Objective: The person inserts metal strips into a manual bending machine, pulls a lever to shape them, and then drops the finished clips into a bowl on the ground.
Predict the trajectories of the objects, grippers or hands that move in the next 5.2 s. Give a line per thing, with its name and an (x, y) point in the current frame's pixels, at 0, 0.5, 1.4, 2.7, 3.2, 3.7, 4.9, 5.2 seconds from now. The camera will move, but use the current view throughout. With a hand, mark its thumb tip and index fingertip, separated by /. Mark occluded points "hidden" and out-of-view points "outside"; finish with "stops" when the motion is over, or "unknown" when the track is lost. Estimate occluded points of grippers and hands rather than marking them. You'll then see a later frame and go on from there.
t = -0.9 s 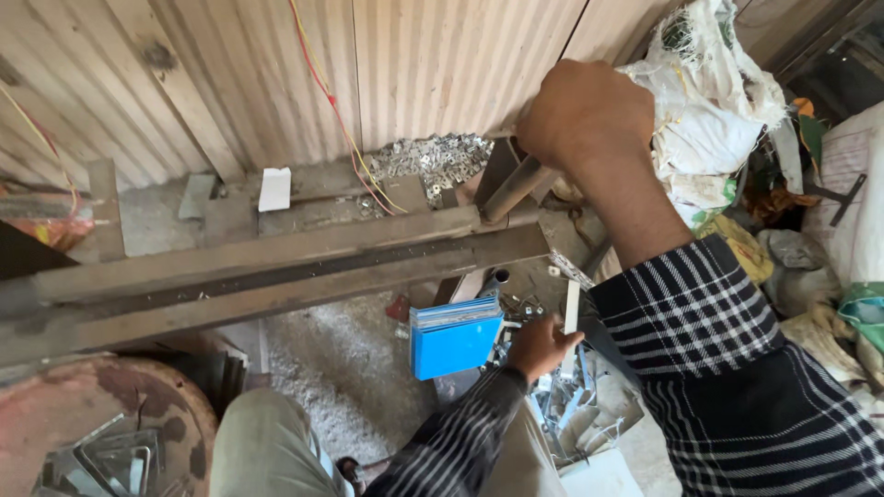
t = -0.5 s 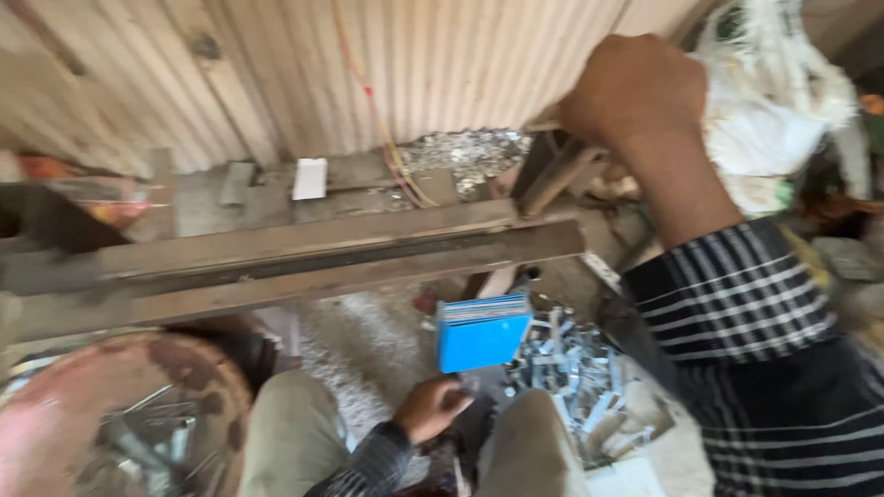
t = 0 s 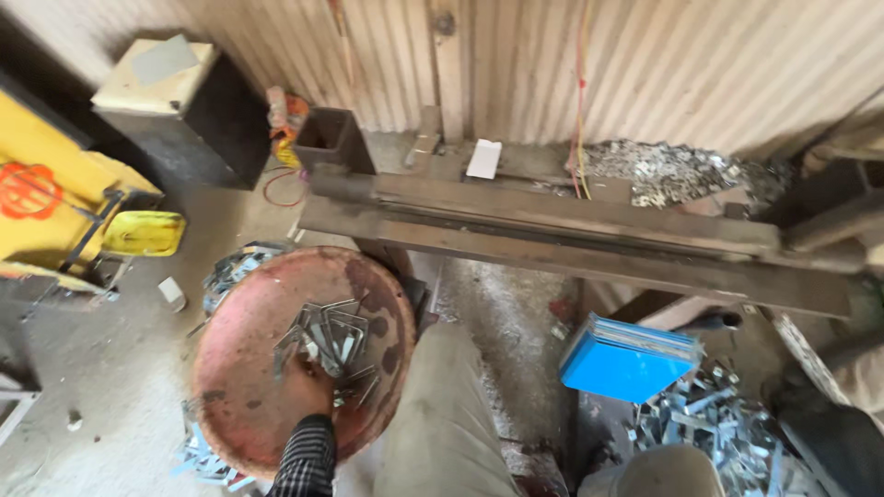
bending machine lever: (880, 221) outside (872, 209) outside (845, 307) (816, 310) outside outside
bent metal strip: hidden hidden (637, 307) (703, 276) (702, 281) (716, 278) (713, 275) (708, 278)
left hand: (315, 361)/(303, 351) (331, 338)/(309, 338) (628, 355)/(638, 349) (699, 297)/(702, 312) (703, 299)/(701, 306) (682, 337)/(692, 329) (697, 302)/(710, 305) (690, 305)/(703, 309)

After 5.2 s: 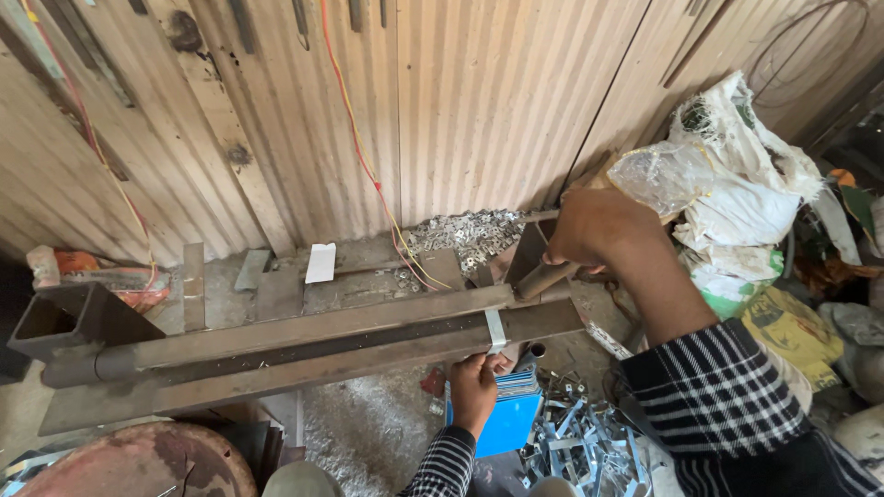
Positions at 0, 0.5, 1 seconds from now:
bending machine lever: (550, 275) (544, 358) (566, 297)
bent metal strip: (495, 331) (492, 341) (517, 364)
left hand: (490, 360)/(501, 360) (494, 361)/(503, 359) (528, 406)/(529, 405)
right hand: (555, 262)/(579, 259) (550, 402)/(563, 376) (553, 307)/(586, 295)

